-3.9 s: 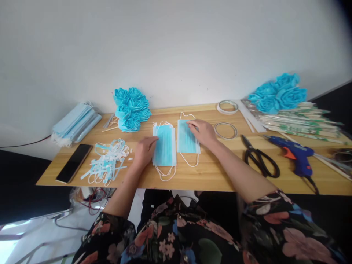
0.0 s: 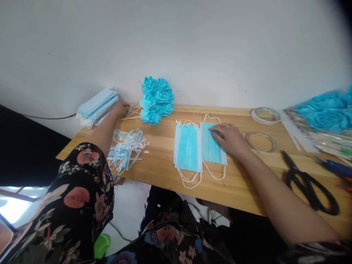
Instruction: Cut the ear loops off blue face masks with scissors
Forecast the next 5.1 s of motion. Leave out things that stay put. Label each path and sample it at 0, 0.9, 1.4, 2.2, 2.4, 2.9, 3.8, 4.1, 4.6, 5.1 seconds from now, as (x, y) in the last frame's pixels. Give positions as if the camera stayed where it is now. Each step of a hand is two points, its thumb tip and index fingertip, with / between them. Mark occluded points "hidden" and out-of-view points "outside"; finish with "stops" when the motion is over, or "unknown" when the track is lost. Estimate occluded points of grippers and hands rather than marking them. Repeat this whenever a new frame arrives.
small stack of blue face masks: (188, 147) (188, 147) (188, 147) (188, 147) (188, 147) (188, 147) (186, 146) (183, 144) (173, 148) (173, 150)
right hand: (212, 133)/(208, 131) (211, 132)/(206, 130) (212, 131)/(206, 130) (209, 133)/(205, 132) (210, 133)/(205, 131) (209, 133)/(205, 131) (211, 134)/(207, 131) (211, 136)/(207, 131) (220, 130)/(213, 127) (217, 133)/(217, 134)

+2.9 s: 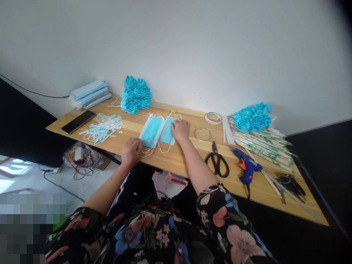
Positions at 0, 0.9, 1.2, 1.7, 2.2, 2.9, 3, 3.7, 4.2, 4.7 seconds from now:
single blue face mask: (168, 131) (168, 131) (168, 131) (168, 131) (169, 135) (169, 129) (169, 128) (165, 124) stops
small stack of blue face masks: (152, 131) (151, 130) (150, 130) (142, 131) stops
left hand: (141, 142)/(144, 145) (146, 147)/(151, 145) (150, 145)/(151, 144) (139, 144)/(142, 145) (168, 123)/(171, 124) (169, 119)/(166, 113) (170, 119)/(172, 115) (168, 118)/(169, 120) (165, 112)/(166, 118) (168, 116)/(169, 121)
right hand: (172, 125)/(171, 124) (173, 126)/(173, 124) (174, 127)/(173, 124) (179, 123)/(176, 121) (178, 126)/(179, 127) (178, 115)/(186, 108) (178, 115)/(185, 108) (175, 115)/(174, 121) (177, 116)/(177, 123) (173, 117)/(177, 124)

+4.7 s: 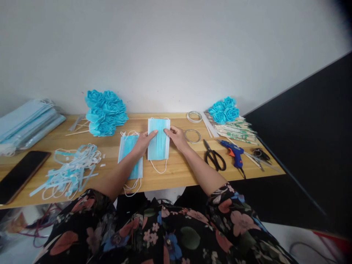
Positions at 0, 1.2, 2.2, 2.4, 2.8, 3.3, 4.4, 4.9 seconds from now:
single blue face mask: (158, 139) (161, 139) (157, 134) (157, 135) (156, 136) (156, 137) (152, 135) (152, 136)
black-handled scissors: (212, 155) (212, 155) (212, 155) (212, 155) (212, 155) (212, 155) (209, 154) (197, 141)
left hand: (159, 131)/(159, 134) (161, 132)/(160, 138) (151, 125)/(153, 132) (155, 128)/(158, 133) (160, 133)/(158, 133) (156, 129)/(158, 133) (156, 130)/(155, 129) (158, 133)/(156, 130)
right hand: (164, 129)/(168, 135) (169, 125)/(168, 130) (167, 127)/(168, 134) (166, 128)/(166, 133) (165, 128)/(166, 133) (165, 129)/(165, 133) (211, 159)/(211, 152) (201, 147)/(199, 134)

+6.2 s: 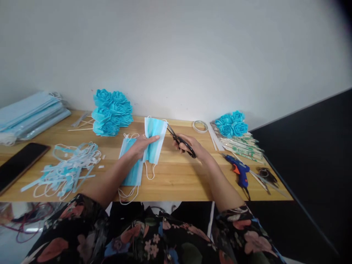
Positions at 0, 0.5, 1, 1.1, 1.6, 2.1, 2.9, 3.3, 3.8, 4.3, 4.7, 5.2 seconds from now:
black-handled scissors: (180, 142) (180, 148) (180, 148) (179, 149) (178, 150) (177, 150) (177, 150) (177, 150) (177, 150) (173, 154) (168, 154) (170, 158)
left hand: (161, 137)/(158, 138) (164, 143)/(159, 143) stops
right hand: (177, 145)/(171, 137) (176, 151)/(169, 143) (174, 153)/(168, 144) (173, 153)/(168, 144) (173, 154)/(167, 146) (174, 154)/(166, 146) (173, 154)/(166, 146) (173, 155)/(166, 146) (174, 155)/(166, 147) (173, 158)/(168, 146) (169, 148)/(166, 145) (157, 140)/(161, 147)

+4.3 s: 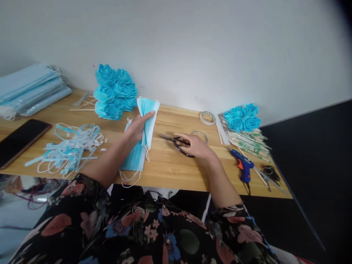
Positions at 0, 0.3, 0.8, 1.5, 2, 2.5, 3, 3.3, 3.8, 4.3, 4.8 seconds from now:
single blue face mask: (157, 128) (156, 127) (157, 128) (160, 134) (160, 136) (160, 139) stops
right hand: (177, 147)/(172, 135) (174, 137)/(171, 134) (162, 127)/(166, 135) (166, 129)/(168, 137) (167, 128)/(168, 135) (166, 129)/(166, 135) (166, 129)/(164, 134) (167, 129)/(165, 134) (166, 130)/(164, 135) stops

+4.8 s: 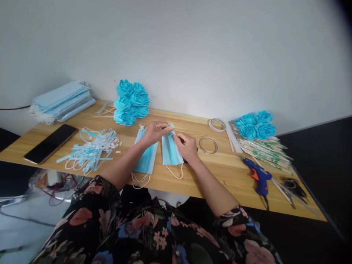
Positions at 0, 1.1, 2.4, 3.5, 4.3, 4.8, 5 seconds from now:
thin white nose wire strip: hidden (170, 128) (167, 123) (90, 91) hidden hidden hidden
left hand: (176, 128)/(172, 133) (170, 126)/(165, 127) (166, 120)/(162, 123) (89, 95)/(87, 94) unknown
right hand: (174, 136)/(173, 141) (174, 136)/(173, 141) (176, 135)/(176, 141) (173, 137)/(172, 141) (173, 137)/(171, 141) (181, 131)/(179, 137) (181, 132)/(180, 136)

